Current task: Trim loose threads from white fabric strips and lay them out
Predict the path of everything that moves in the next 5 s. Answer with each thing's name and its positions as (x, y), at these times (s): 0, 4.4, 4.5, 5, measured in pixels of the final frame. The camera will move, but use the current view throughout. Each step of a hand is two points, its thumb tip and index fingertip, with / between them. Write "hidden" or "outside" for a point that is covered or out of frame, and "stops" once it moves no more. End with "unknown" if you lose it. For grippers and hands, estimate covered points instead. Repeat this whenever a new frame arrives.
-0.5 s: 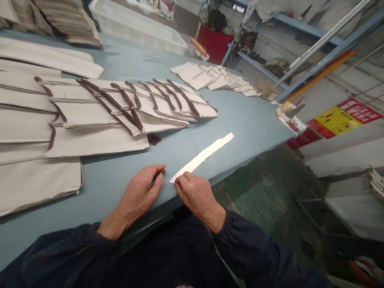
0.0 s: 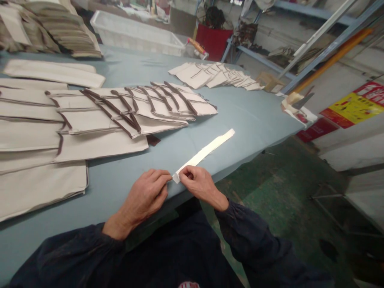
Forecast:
white fabric strip: (204, 153) (25, 169) stops
left hand: (165, 185)/(174, 181) (172, 188)/(177, 182) (168, 182)/(175, 176) (165, 177)/(171, 170)
right hand: (181, 175)/(181, 180) (162, 153)/(156, 149) (187, 156)/(184, 153) (178, 181)/(180, 182)

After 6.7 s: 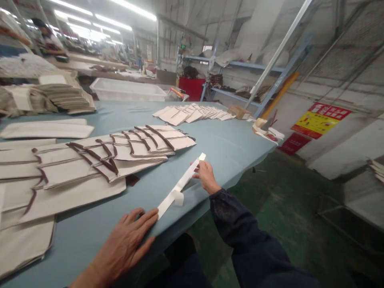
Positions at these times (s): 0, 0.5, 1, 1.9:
white fabric strip: (183, 182) (188, 177) (207, 166) (221, 161)
left hand: (152, 235)/(160, 217) (154, 234)/(162, 214) (152, 234)/(162, 214) (214, 169)/(207, 178)
right hand: (198, 161)/(195, 163) (211, 146)/(209, 148) (229, 139)/(227, 142) (237, 132)/(243, 136)

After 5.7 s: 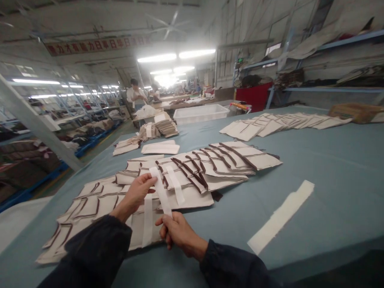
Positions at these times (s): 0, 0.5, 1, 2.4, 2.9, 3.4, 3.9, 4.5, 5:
white fabric strip: hidden hidden hidden (287, 225) (287, 225) (289, 221) (285, 229) (289, 207) (320, 157)
left hand: (162, 178)/(158, 181) (162, 175)/(160, 177) (168, 168)/(163, 161) (265, 251)/(256, 244) (258, 250)/(252, 244) (264, 267)/(267, 257) (250, 251)/(247, 246) (274, 268)/(271, 247) unknown
right hand: (159, 217)/(157, 224) (166, 238)/(163, 245) outside (259, 245)/(261, 262) (255, 245)/(260, 258) (267, 236)/(271, 247) (302, 221)/(300, 231) (320, 181)/(322, 185) (353, 144)/(351, 145)

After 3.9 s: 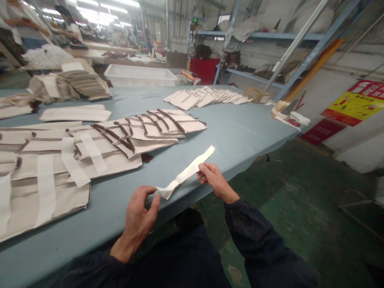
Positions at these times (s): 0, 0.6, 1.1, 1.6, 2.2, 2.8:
white fabric strip: (187, 173) (196, 159) (221, 123) (220, 157) (133, 260) (113, 278)
left hand: (157, 194)/(157, 192) (177, 200)/(178, 188) unknown
right hand: (196, 165)/(197, 172) (216, 138)/(215, 140) (237, 112)/(235, 113) (216, 137)/(214, 150) (129, 248)/(141, 256) outside/(116, 282)

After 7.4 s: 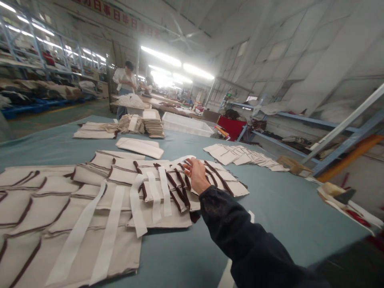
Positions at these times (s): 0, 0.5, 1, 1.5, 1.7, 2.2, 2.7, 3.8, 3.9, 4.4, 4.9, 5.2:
white fabric strip: (182, 161) (187, 181) stops
white fabric strip: hidden hidden (237, 252) (237, 252) (240, 245) (244, 239) (243, 243) (259, 205) (259, 203) (298, 211) outside outside
right hand: (192, 159)/(192, 159) (192, 204)/(191, 204) outside outside outside (246, 265)/(246, 277) (266, 251)/(264, 260) unknown

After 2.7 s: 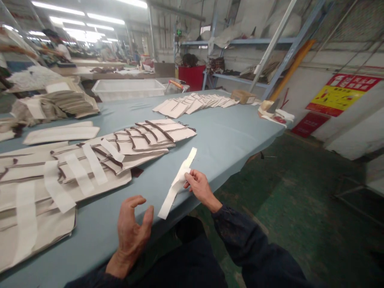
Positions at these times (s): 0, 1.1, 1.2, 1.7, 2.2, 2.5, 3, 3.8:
white fabric strip: (182, 176) (203, 143) (204, 141) (212, 134) (164, 219) (139, 255) (129, 287) (130, 278)
left hand: (149, 204)/(147, 199) (175, 206)/(177, 197) (176, 206)/(177, 198) (174, 207)/(173, 189) (140, 256)/(142, 231) (112, 286)/outside outside outside

